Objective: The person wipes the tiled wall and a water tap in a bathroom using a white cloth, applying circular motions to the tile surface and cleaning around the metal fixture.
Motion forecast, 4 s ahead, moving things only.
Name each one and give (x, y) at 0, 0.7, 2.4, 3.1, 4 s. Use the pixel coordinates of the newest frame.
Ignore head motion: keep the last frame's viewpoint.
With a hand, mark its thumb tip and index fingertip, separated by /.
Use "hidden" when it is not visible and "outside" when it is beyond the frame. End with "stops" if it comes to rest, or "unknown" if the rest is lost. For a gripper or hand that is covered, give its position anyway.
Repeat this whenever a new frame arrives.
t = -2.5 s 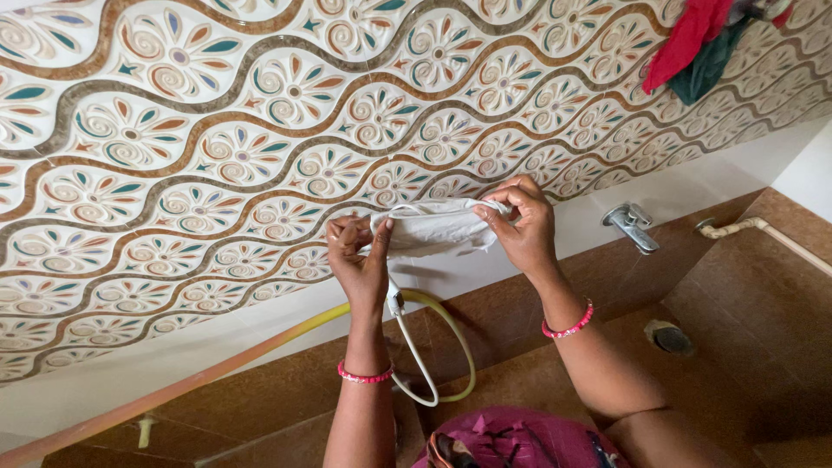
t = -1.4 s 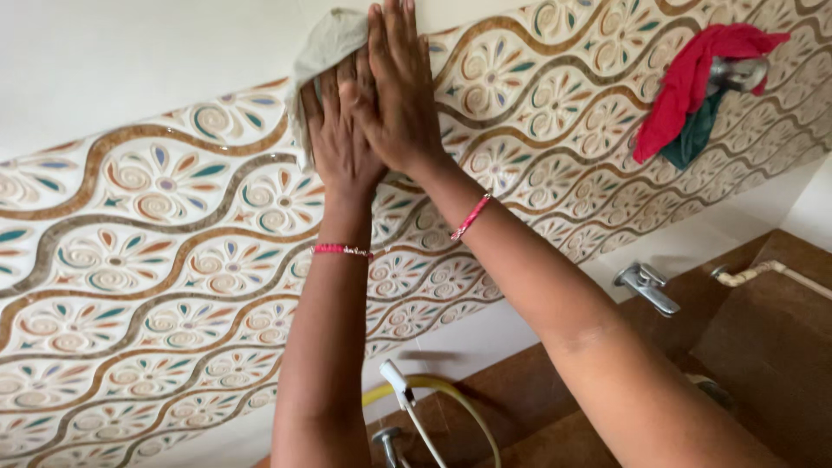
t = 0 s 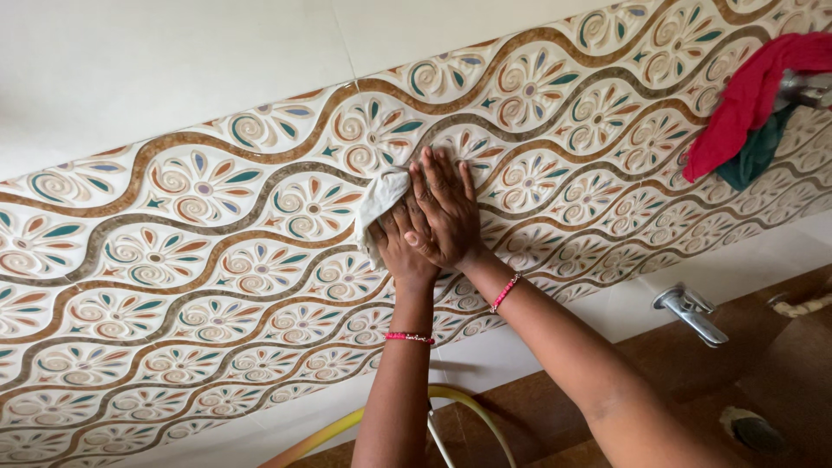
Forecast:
white cloth: (391, 208) (409, 228) (375, 33) (411, 134) (426, 179)
left hand: (430, 212)/(404, 180) (427, 236)/(404, 203) (381, 31)/outside (405, 156)/(368, 121) (420, 207)/(391, 176)
right hand: (407, 231)/(417, 163) (424, 290)/(434, 240) (378, 36)/outside (408, 165)/(419, 85) (418, 215)/(416, 148)

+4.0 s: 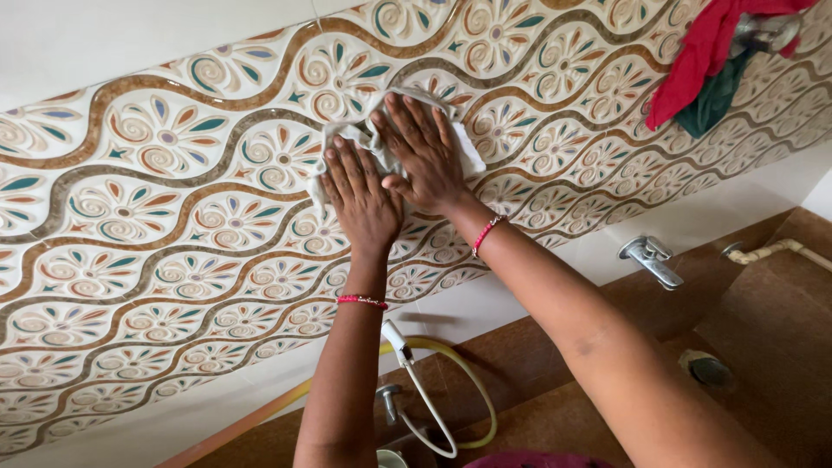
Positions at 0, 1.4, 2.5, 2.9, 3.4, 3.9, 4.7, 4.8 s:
white cloth: (390, 146) outside (506, 41) (503, 81) (500, 165) (490, 119) (453, 24) (448, 26)
left hand: (386, 175)/(355, 143) outside (504, 79)/(477, 28) (499, 117)/(472, 75) (503, 195)/(488, 159) (492, 148)/(472, 107) (467, 54)/outside (458, 53)/outside
right hand: (381, 180)/(378, 113) outside (526, 62)/outside (514, 105)/(539, 41) (507, 205)/(525, 144) (495, 149)/(517, 78) (457, 44)/outside (446, 43)/outside

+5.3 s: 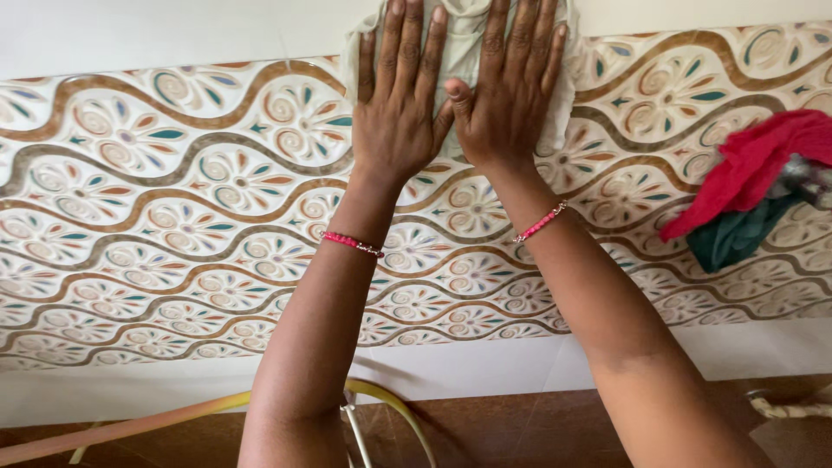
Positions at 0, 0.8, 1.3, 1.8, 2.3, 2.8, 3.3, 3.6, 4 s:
white cloth: (462, 65) (287, 101) (203, 113) (171, 105) (180, 138) (248, 126) (352, 99) (400, 76) (446, 65)
left hand: (461, 89)/(433, 12) (288, 140)/(232, 87) (216, 152)/(151, 109) (186, 154)/(127, 121) (205, 173)/(124, 154) (246, 150)/(193, 129) (351, 111)/(298, 74) (402, 94)/(352, 52) (450, 83)/(407, 31)
right hand: (447, 81)/outside (253, 128)/(278, 45) (167, 153)/(161, 68) (122, 152)/(104, 64) (175, 174)/(124, 109) (243, 147)/(216, 89) (354, 117)/(352, 56) (402, 104)/(412, 33) (455, 90)/(480, 20)

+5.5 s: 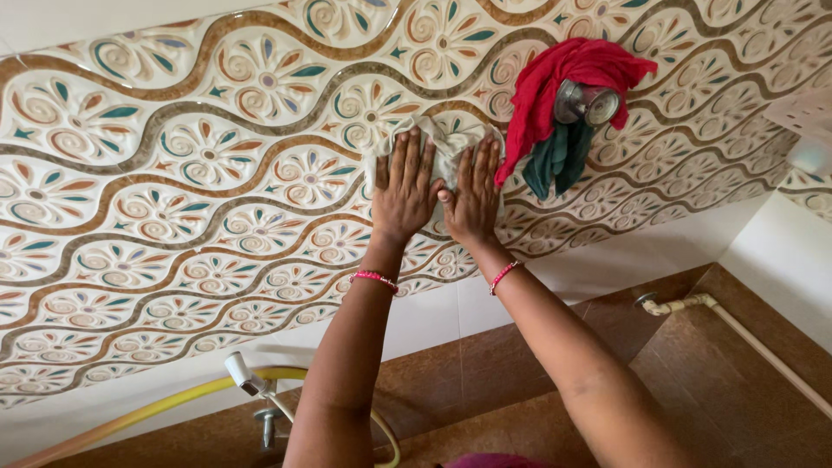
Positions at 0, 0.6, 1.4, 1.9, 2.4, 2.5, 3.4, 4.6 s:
white cloth: (438, 156) (409, 59) (373, 115) (372, 163) (330, 71) (316, 49) (286, 112) (199, 96)
left hand: (442, 178)/(427, 137) (413, 93)/(389, 33) (387, 137)/(342, 104) (388, 190)/(355, 150) (348, 117)/(313, 63) (339, 104)/(298, 43) (293, 147)/(237, 114) (226, 148)/(163, 91)
right hand: (441, 192)/(469, 143) (408, 102)/(446, 24) (384, 156)/(391, 83) (379, 201)/(395, 140) (332, 132)/(350, 49) (321, 116)/(338, 27) (277, 159)/(271, 74) (193, 147)/(199, 63)

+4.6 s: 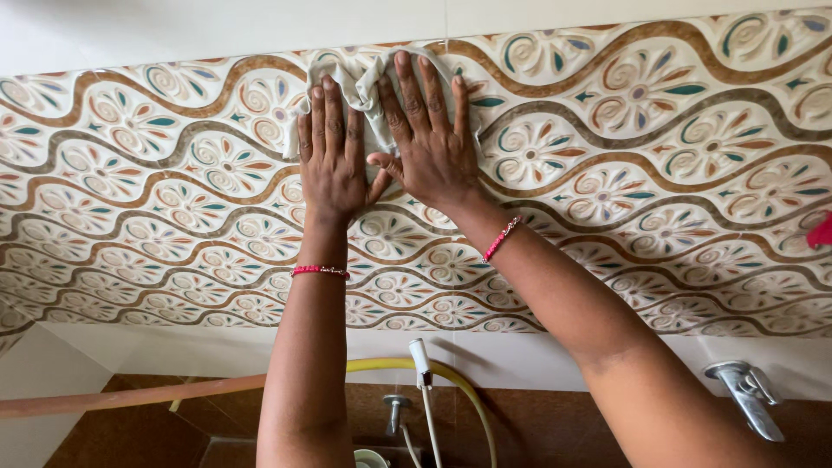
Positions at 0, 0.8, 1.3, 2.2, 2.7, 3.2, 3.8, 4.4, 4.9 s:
white cloth: (377, 107) (281, 94) (269, 91) (280, 165) (307, 193) (379, 205) (476, 203) (594, 186) (682, 184)
left hand: (388, 155)/(350, 101) (297, 134)/(239, 81) (279, 127)/(221, 79) (294, 195)/(239, 174) (323, 214)/(270, 195) (394, 225)/(346, 199) (490, 224)/(446, 193) (600, 212)/(573, 166) (670, 214)/(661, 162)
right hand: (365, 154)/(383, 78) (262, 137)/(281, 54) (243, 128)/(265, 46) (286, 197)/(264, 143) (319, 219)/(297, 170) (390, 229)/(385, 179) (492, 228)/(499, 179) (615, 214)/(646, 160) (694, 220)/(762, 176)

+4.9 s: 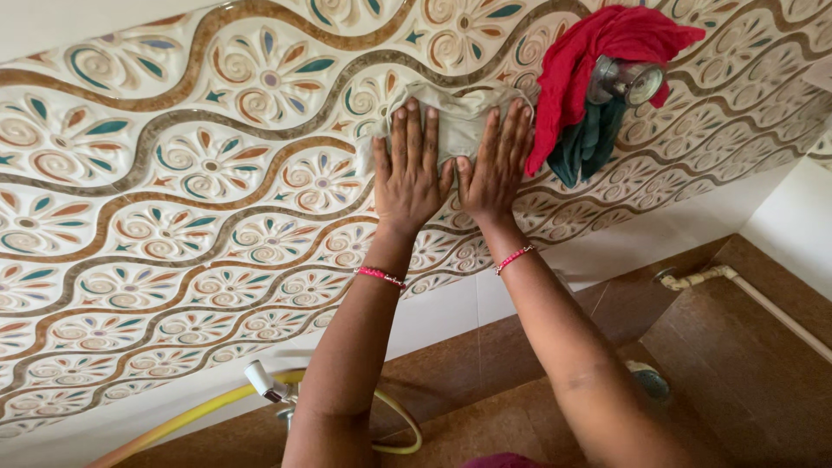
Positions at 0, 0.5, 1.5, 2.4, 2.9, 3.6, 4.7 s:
white cloth: (449, 127) (469, 153) (495, 189) (340, 225) (258, 238) (12, 95) outside
left hand: (451, 156)/(428, 110) (469, 176)/(460, 134) (490, 212)/(488, 173) (351, 248)/(316, 221) (267, 268)/(230, 246) (72, 139)/outside (16, 202)/outside
right hand: (463, 157)/(499, 110) (480, 178)/(518, 144) (503, 202)/(539, 177) (342, 237)/(363, 190) (260, 256)/(280, 211) (47, 141)/(9, 52) outside

